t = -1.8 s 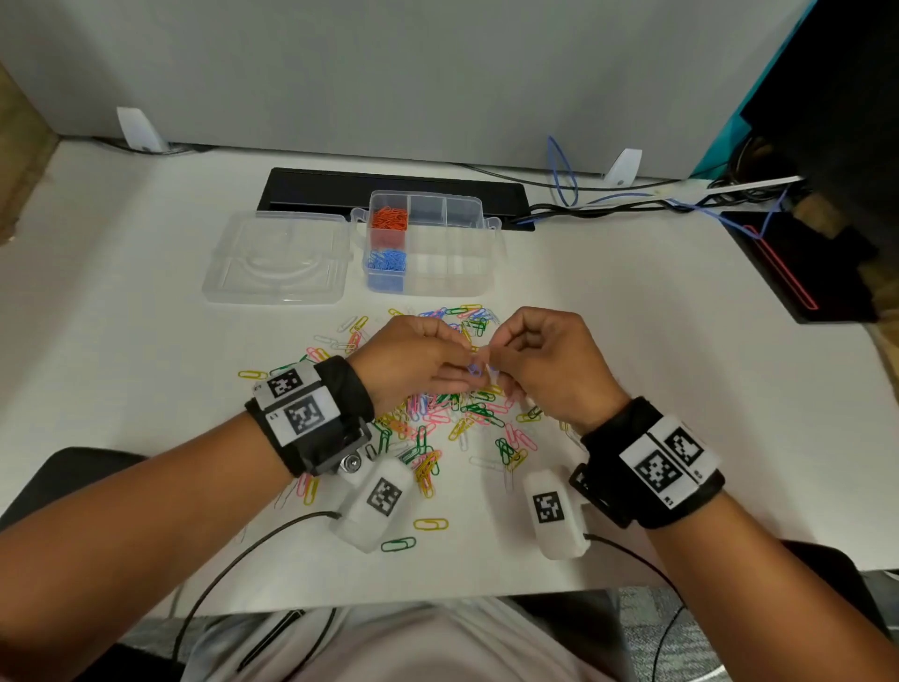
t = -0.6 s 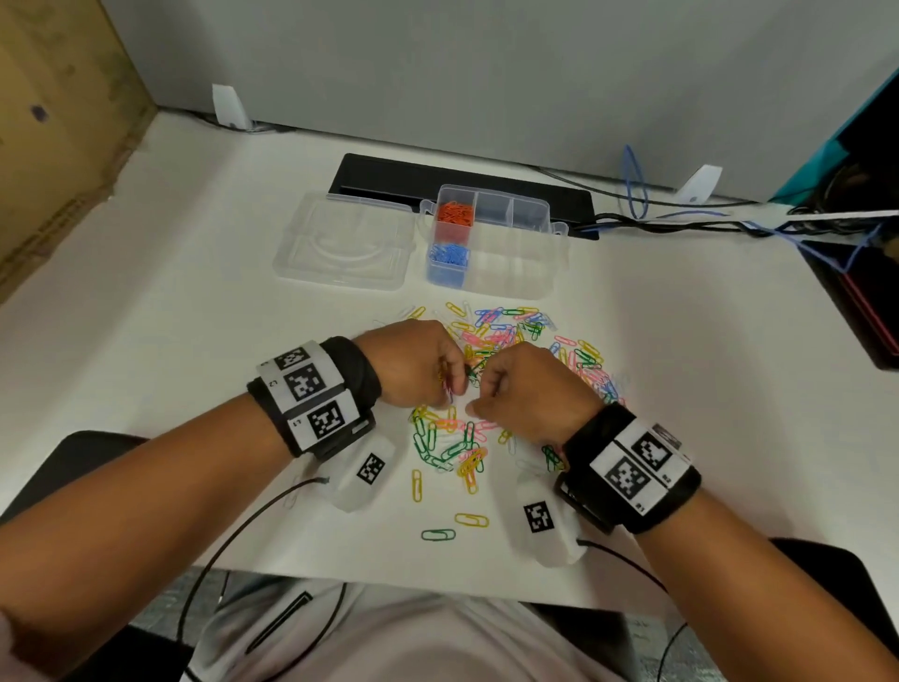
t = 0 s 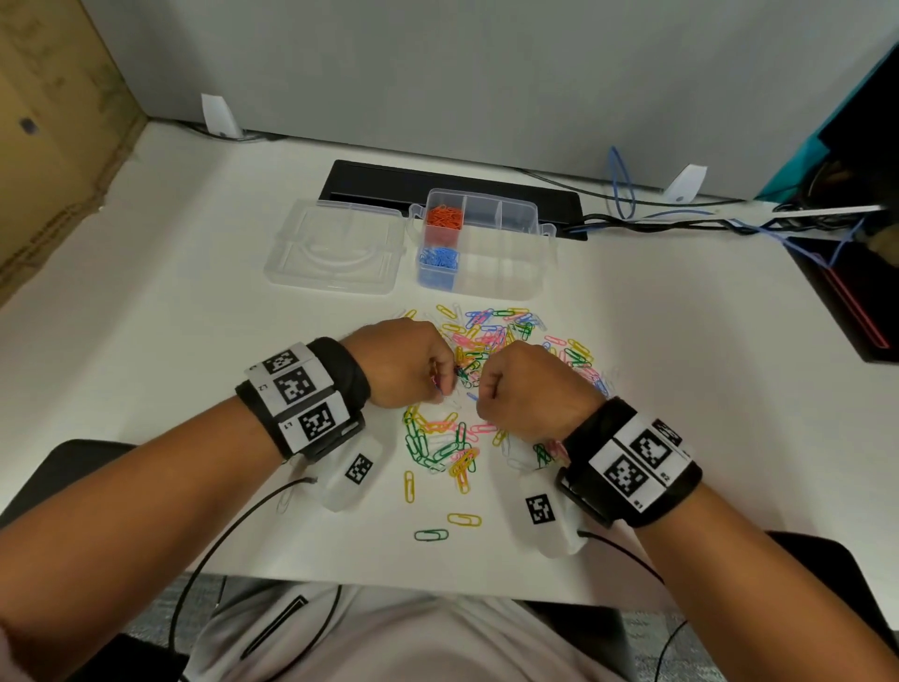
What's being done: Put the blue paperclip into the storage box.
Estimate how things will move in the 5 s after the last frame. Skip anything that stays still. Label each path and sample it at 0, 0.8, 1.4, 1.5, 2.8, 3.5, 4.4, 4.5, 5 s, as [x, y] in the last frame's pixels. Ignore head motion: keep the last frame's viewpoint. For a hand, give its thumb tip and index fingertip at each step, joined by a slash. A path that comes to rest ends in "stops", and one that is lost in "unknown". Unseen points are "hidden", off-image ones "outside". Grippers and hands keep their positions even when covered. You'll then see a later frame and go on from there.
bunch of blue paperclips: hidden [456, 365] hidden hidden hidden hidden [446, 328] [450, 330] [456, 341]
left hand: [446, 395]/[449, 396] [479, 325]/[477, 344] [494, 381]/[493, 384] [496, 368]/[494, 373] [487, 376]/[492, 362] [480, 348]/[492, 339] [464, 313]/[470, 320] [472, 315]/[473, 324] [480, 300]/[490, 322]
right hand: [484, 403]/[488, 411] [493, 331]/[491, 341] [554, 342]/[548, 353] [553, 343]/[546, 353] [538, 385]/[524, 369] [519, 374]/[496, 361] [503, 342]/[497, 340] [504, 344]/[504, 344] [492, 325]/[492, 328]

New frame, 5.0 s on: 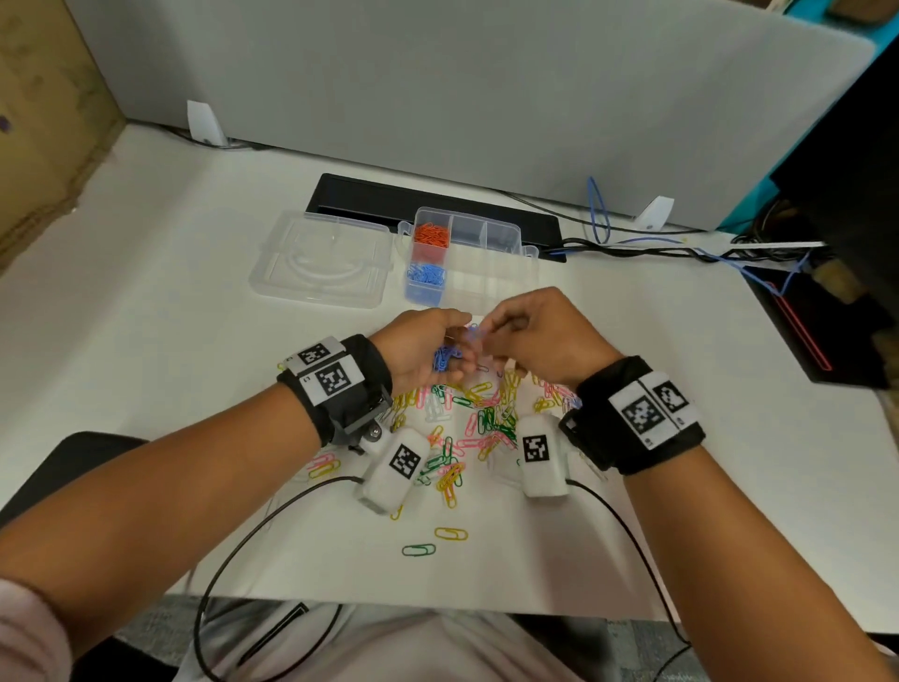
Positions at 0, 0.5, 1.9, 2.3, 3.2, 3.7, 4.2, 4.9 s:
bunch of blue paperclips: [444, 357] hidden [443, 327] [447, 332] [432, 348] [371, 310] [410, 342] hidden
left hand: [468, 318]/[477, 340] [493, 367]/[497, 361] [454, 317]/[451, 315] [483, 296]/[488, 316] [451, 318]/[455, 330] [388, 285]/[391, 292] [436, 308]/[433, 325] [413, 346]/[430, 358]
right hand: [480, 342]/[480, 346] [495, 369]/[505, 364] [514, 335]/[517, 341] [499, 326]/[497, 326] [455, 287]/[457, 300] [472, 338]/[473, 345] [452, 325]/[445, 336] [441, 387]/[443, 391]

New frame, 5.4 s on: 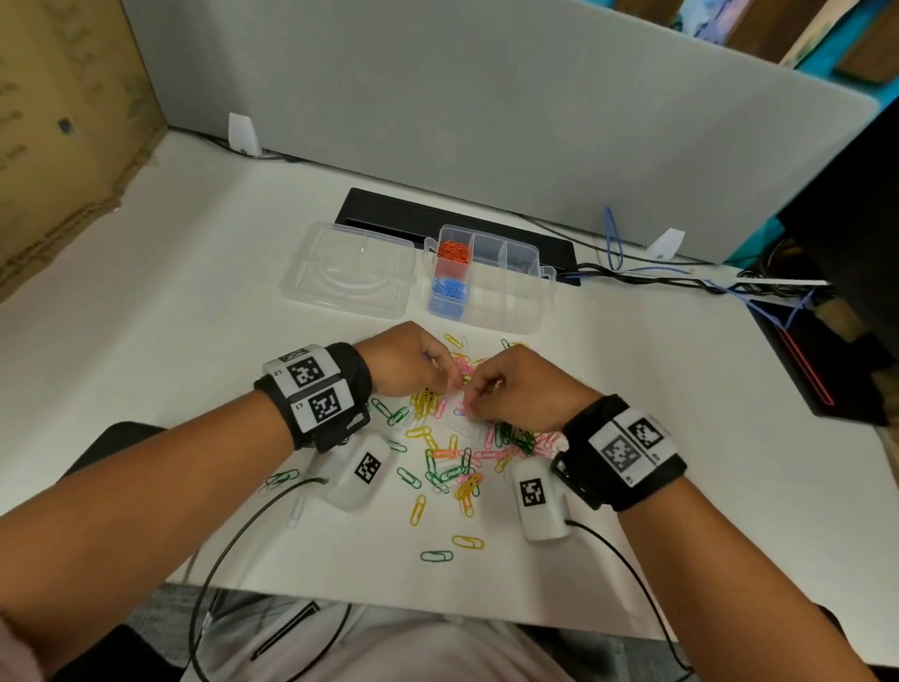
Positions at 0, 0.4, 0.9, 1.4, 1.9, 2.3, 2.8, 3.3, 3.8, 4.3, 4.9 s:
bunch of blue paperclips: hidden hidden hidden hidden [469, 387] [468, 375] [475, 375] [481, 375] [528, 376] hidden hidden
left hand: [455, 386]/[461, 382] [465, 418]/[464, 414] [455, 423]/[463, 418] [461, 420]/[442, 419] [490, 366]/[494, 368] [489, 359]/[495, 361] [499, 347]/[473, 363] [505, 358]/[490, 371] [555, 341]/[560, 360] [581, 403]/[590, 415] [572, 415]/[580, 416]
right hand: [468, 408]/[467, 412] [566, 353]/[558, 359] [537, 356]/[529, 362] [535, 374]/[537, 374] [489, 367]/[502, 364] [523, 359]/[525, 351] [562, 346]/[555, 349] [553, 359]/[555, 359] [577, 359]/[569, 348] [582, 424]/[597, 427] [594, 428]/[597, 431]

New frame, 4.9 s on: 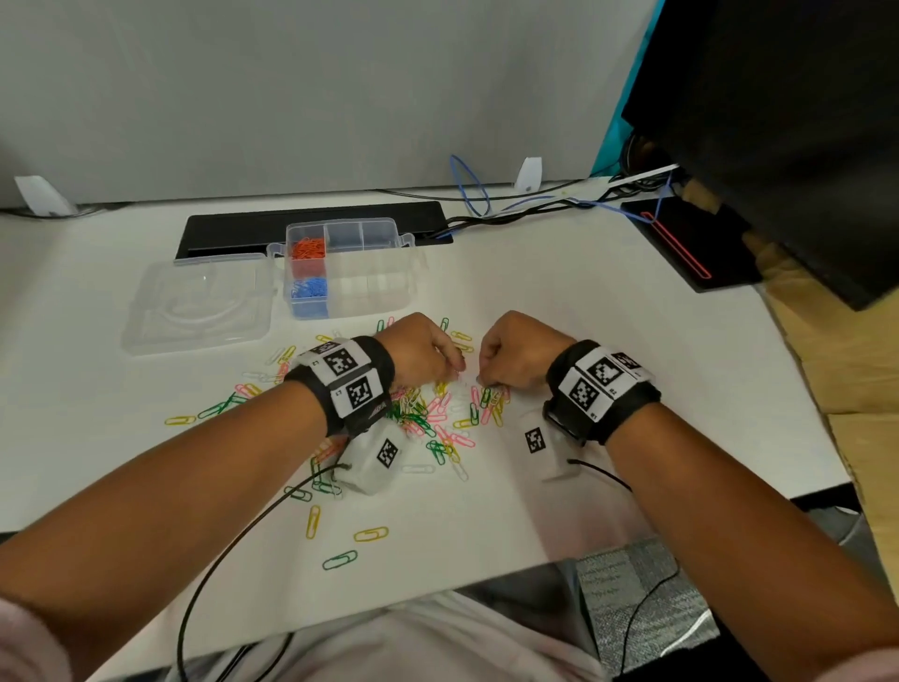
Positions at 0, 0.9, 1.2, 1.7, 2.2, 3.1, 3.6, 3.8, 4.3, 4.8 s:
bunch of blue paperclips: hidden hidden hidden hidden hidden hidden [316, 307] [291, 261] [290, 253] [308, 287]
blue paperclip: hidden [458, 331] [447, 322] [425, 332] [393, 328] [388, 309] hidden hidden hidden hidden
white paperclip: hidden [456, 342] [441, 336] [434, 329] [411, 329] [405, 304] hidden hidden hidden hidden
left hand: [458, 372]/[467, 371] [458, 329]/[460, 336] [447, 325]/[446, 326] [419, 323]/[415, 330] [397, 333]/[397, 344] [380, 302]/[392, 312] [322, 279]/[320, 288] [291, 236]/[303, 232] [274, 215]/[289, 214] [282, 230]/[295, 213]
right hand: [484, 377]/[490, 378] [463, 336]/[458, 329] [452, 332]/[447, 321] [439, 334]/[437, 323] [425, 325]/[418, 332] [422, 293]/[416, 300] [405, 295]/[404, 304] [407, 303]/[408, 313] [419, 316]/[422, 326] [422, 317]/[423, 326]

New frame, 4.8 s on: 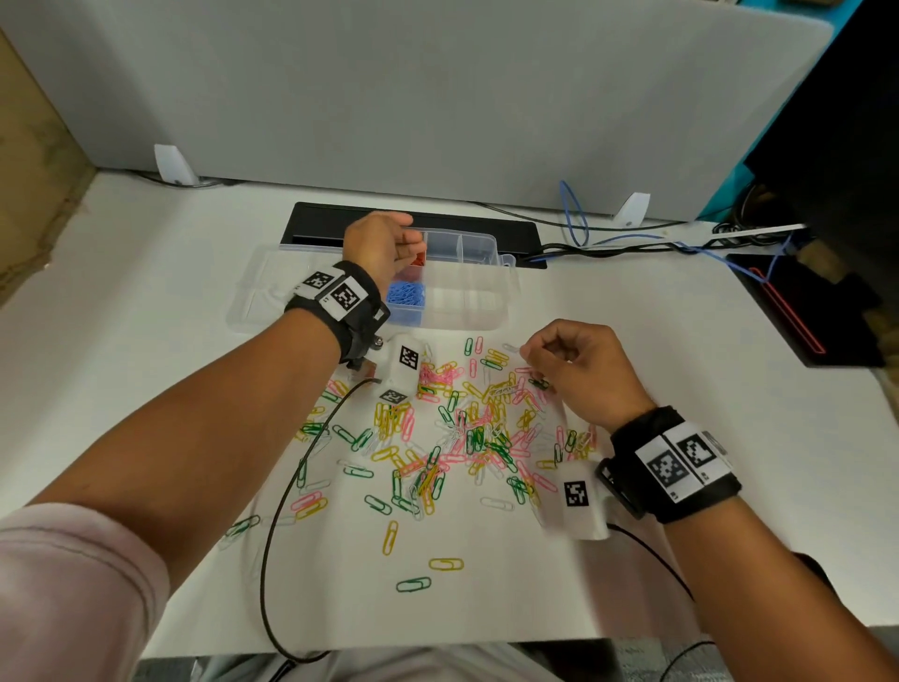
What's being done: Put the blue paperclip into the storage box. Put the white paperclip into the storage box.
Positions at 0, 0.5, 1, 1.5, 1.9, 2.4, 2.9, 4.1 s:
left hand: [394, 235]/[410, 220] [414, 194]/[423, 211] [405, 219]/[415, 229] [371, 335]/[358, 349] [340, 425]/[335, 422] [279, 404]/[287, 401] [293, 401]/[297, 398] [256, 336]/[267, 362]
right hand: [523, 347]/[525, 358] [499, 331]/[501, 343] [528, 339]/[528, 349] [482, 329]/[477, 339] [430, 343]/[441, 347] [373, 346]/[370, 348] [350, 360]/[352, 356] [319, 414]/[317, 413]

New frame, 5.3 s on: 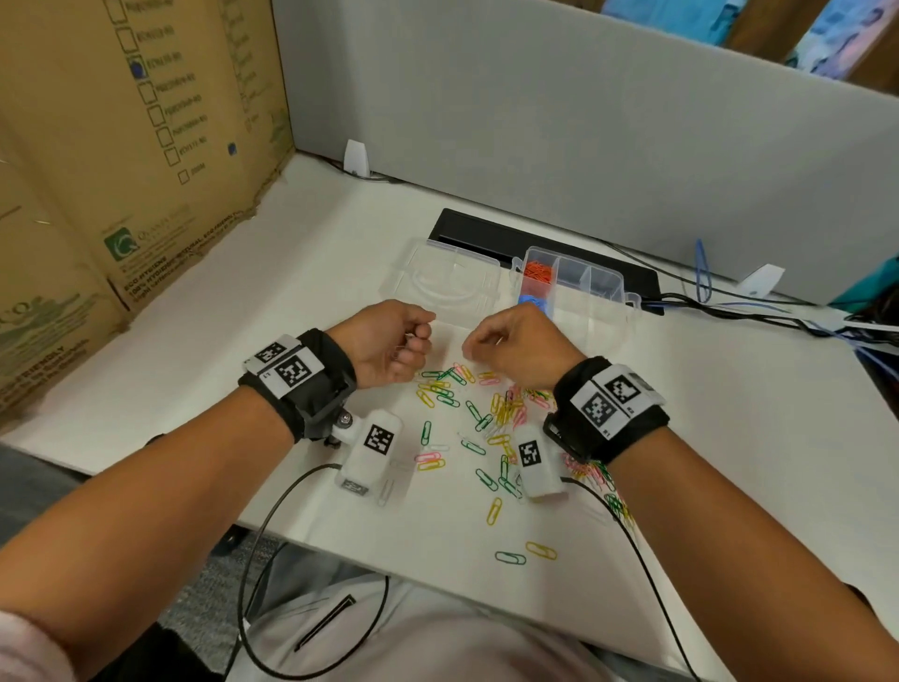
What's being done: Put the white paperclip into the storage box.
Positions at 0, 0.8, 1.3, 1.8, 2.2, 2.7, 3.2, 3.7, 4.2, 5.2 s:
bunch of white paperclips: hidden hidden [416, 313] hidden hidden hidden [356, 381] [371, 372] [386, 362] [476, 367]
left hand: [430, 319]/[421, 332] [416, 370]/[415, 376] [429, 299]/[440, 307] [445, 386]/[435, 385] [395, 505]/[415, 455] [429, 437]/[419, 438] [371, 377]/[368, 374] [375, 479]/[357, 458] [417, 366]/[394, 352] [499, 348]/[496, 356]
right hand: [472, 346]/[463, 353] [465, 377]/[472, 377] [433, 297]/[431, 299] [442, 442]/[439, 438] [441, 436]/[442, 433] [451, 418]/[442, 414] [410, 423]/[413, 413] [423, 418]/[416, 414] [443, 361]/[435, 351] [499, 335]/[500, 348]

